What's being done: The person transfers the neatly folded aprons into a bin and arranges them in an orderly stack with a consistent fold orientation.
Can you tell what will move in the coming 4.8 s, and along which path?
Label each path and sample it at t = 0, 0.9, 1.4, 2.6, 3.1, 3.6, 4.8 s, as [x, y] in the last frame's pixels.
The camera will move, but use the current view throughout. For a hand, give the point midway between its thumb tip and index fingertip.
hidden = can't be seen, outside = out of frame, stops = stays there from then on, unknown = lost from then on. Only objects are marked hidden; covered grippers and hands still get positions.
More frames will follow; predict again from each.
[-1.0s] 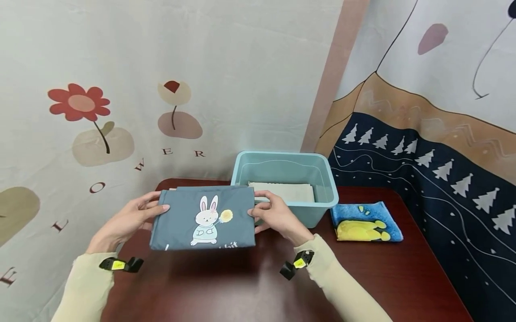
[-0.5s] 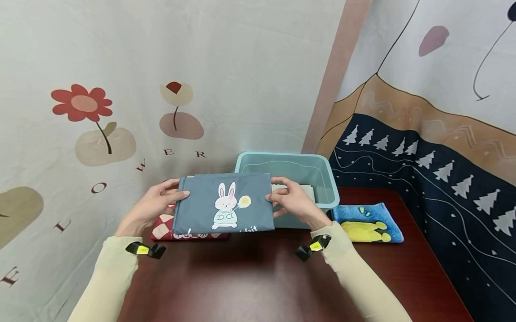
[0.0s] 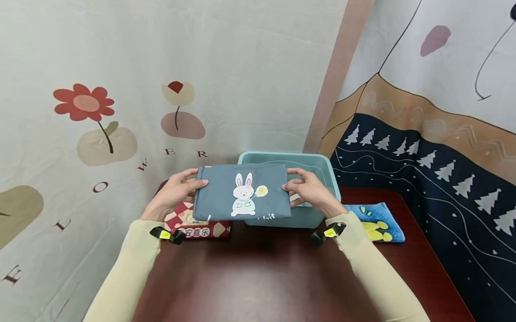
gray-blue folded apron with rabbit print: [243, 191] [268, 179] [278, 175] [281, 192] stops
left hand: [198, 176] [225, 161] [236, 156] [241, 154] [241, 150] [233, 156] [204, 178]
right hand: [278, 178] [301, 168] [309, 163] [316, 163] [313, 163] [304, 166] [277, 183]

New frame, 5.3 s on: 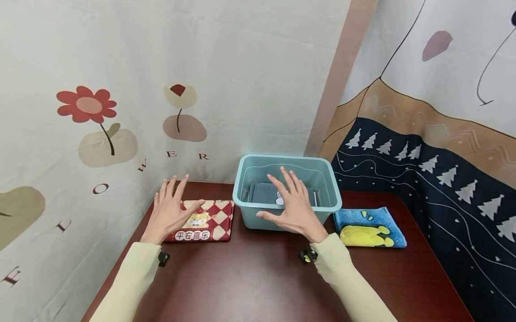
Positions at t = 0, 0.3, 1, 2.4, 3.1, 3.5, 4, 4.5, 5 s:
left hand: [186, 189] [176, 192] [154, 191] [147, 197] [152, 211] [155, 217] stops

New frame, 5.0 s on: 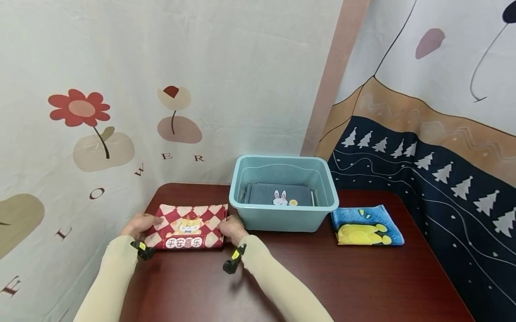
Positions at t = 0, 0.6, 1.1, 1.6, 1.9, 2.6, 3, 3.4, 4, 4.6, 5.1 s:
red and cream checkered folded apron: [187, 226] [183, 229] [175, 227] [168, 221] [167, 216] [175, 202] [184, 194] [202, 186] [227, 177] [252, 172] [269, 170]
left hand: [149, 221] [145, 221] [138, 218] [128, 211] [127, 206] [133, 192] [142, 185] [158, 177] [182, 168] [207, 164] [225, 160]
right hand: [211, 229] [209, 229] [203, 226] [196, 220] [196, 215] [206, 198] [217, 189] [235, 180] [259, 171] [283, 165] [300, 163]

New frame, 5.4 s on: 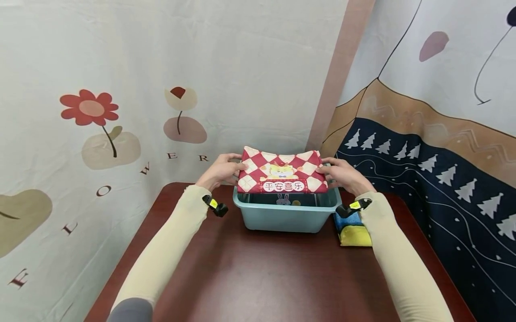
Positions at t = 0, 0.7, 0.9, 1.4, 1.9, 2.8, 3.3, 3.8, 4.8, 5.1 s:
red and cream checkered folded apron: [282, 172] [287, 173] [287, 174] [282, 197] stops
left hand: [238, 161] [244, 162] [245, 164] [245, 159] [245, 155] [263, 171] [289, 183] [320, 197] [356, 237] [351, 233]
right hand: [310, 165] [315, 168] [315, 169] [314, 170] [315, 169] [335, 175] [348, 178] [364, 180] [385, 193] [386, 198]

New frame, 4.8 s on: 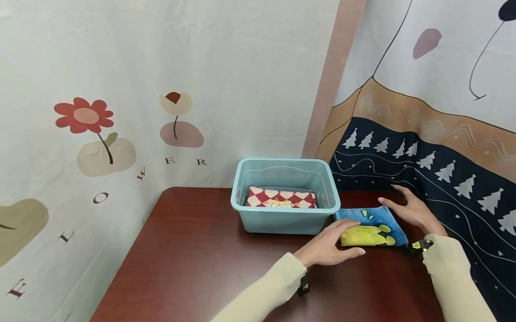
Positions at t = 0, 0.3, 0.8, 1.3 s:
left hand: [357, 237] [352, 233] [341, 229] [339, 231]
right hand: [385, 192] [386, 196] [389, 212] [390, 221]

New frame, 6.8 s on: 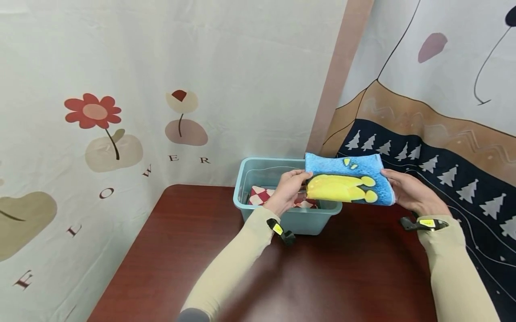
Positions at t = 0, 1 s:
blue and yellow folded apron: [348, 179] [306, 174]
left hand: [305, 172] [266, 165]

